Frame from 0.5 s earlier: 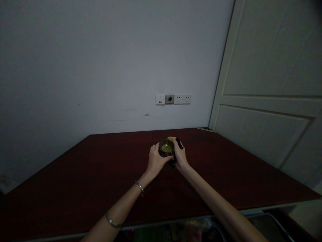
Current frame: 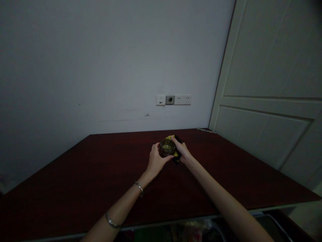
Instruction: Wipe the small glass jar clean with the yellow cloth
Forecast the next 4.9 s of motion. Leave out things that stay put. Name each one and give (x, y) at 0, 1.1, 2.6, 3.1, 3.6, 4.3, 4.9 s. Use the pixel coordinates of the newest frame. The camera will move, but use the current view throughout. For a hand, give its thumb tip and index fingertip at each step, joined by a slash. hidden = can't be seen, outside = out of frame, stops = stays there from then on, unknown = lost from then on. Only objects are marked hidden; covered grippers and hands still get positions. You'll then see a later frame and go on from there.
yellow cloth with black trim: (176, 148) (169, 145) (172, 145) (169, 143) (174, 146) stops
left hand: (172, 156)/(162, 143) (168, 154)/(158, 142) (170, 157)/(164, 144) (168, 153)/(162, 145) (168, 152)/(162, 143) (168, 157)/(160, 147) (170, 160)/(167, 149)

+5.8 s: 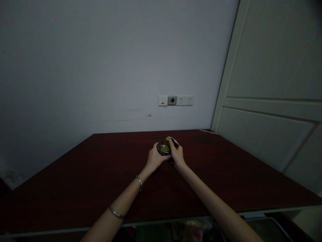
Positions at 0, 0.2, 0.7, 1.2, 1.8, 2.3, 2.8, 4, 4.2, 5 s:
small round glass jar: (164, 147) (161, 146) (166, 152) (159, 144) (160, 145) (156, 145) (149, 141) (155, 146) (164, 144) (200, 147)
yellow cloth with black trim: (171, 145) (174, 146) (164, 144) (166, 146) (161, 136) (163, 143) (167, 150) (164, 163) stops
left hand: (171, 157)/(162, 143) (168, 153)/(160, 141) (171, 160)/(165, 142) (166, 152)/(159, 138) (166, 153)/(160, 141) (160, 151)/(158, 139) (155, 147)/(151, 139) (159, 156)/(157, 144) (166, 154)/(164, 141) unknown
right hand: (170, 140)/(168, 138) (173, 141)/(172, 135) (172, 149)/(160, 142) (170, 151)/(162, 141) (164, 141)/(159, 134) (160, 153)/(153, 147) (164, 154)/(159, 149) (161, 154)/(158, 144) (169, 152)/(165, 143) (205, 153)/(199, 146)

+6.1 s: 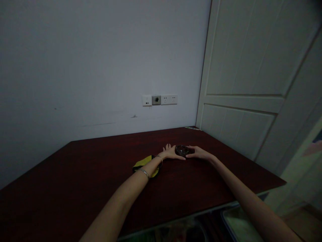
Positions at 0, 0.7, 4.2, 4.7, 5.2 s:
left hand: (184, 160)/(177, 146) (136, 150)/(134, 149) (138, 153)/(139, 149) (141, 153)/(142, 150) (166, 152)/(162, 142)
right hand: (187, 157)/(184, 148) (157, 153)/(153, 149) unknown

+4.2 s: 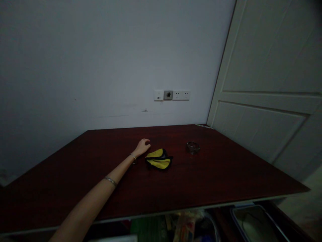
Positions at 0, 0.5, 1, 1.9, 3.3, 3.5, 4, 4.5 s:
small round glass jar: (193, 147) (193, 147) (193, 147) (193, 146) (122, 147) stops
left hand: (149, 145)/(150, 142) (152, 145)/(154, 142) (177, 146)/(174, 137) (194, 154)/(190, 147) (120, 153)/(125, 145) (119, 156)/(125, 147) (118, 157)/(124, 146) (139, 143)/(141, 141)

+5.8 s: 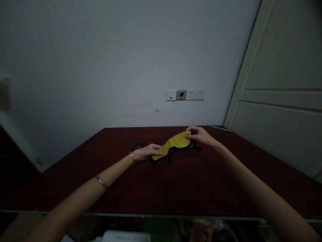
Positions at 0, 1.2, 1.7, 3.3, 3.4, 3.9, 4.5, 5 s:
yellow cloth with black trim: (174, 145) (168, 165) (170, 161) (170, 165) (171, 165) (140, 166) (129, 163) (126, 163)
left hand: (162, 153)/(166, 154) (151, 168)/(154, 168) (153, 157)/(153, 158) (153, 168)/(155, 167) (152, 168)/(154, 164) (122, 162)/(126, 160) (117, 160)/(116, 155) (173, 145)/(166, 139)
right hand: (185, 136)/(186, 134) (188, 169)/(182, 168) (189, 157)/(183, 153) (188, 162)/(184, 158) (190, 163)/(186, 158) (160, 167)/(159, 157) (147, 161)/(148, 153) (182, 144)/(183, 141)

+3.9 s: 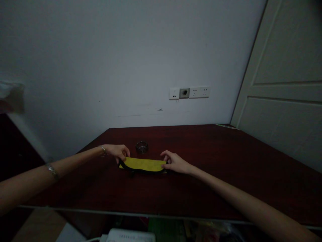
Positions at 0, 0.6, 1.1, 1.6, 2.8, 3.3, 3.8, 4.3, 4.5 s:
yellow cloth with black trim: (143, 165) (132, 163) (129, 163) (129, 163) (132, 163) (140, 153) (142, 150) stops
left hand: (124, 162)/(129, 160) (120, 160)/(119, 155) (175, 145)/(169, 138) (180, 147)/(173, 142) (119, 162)/(121, 159) (125, 156)/(125, 154) (131, 149)/(131, 139) (133, 138)/(137, 139) (135, 138)/(139, 139)
right hand: (162, 167)/(161, 157) (149, 161)/(151, 153) (186, 144)/(186, 140) (184, 146)/(185, 142) (147, 162)/(147, 158) (156, 152)/(152, 150) (154, 144)/(149, 143) unknown

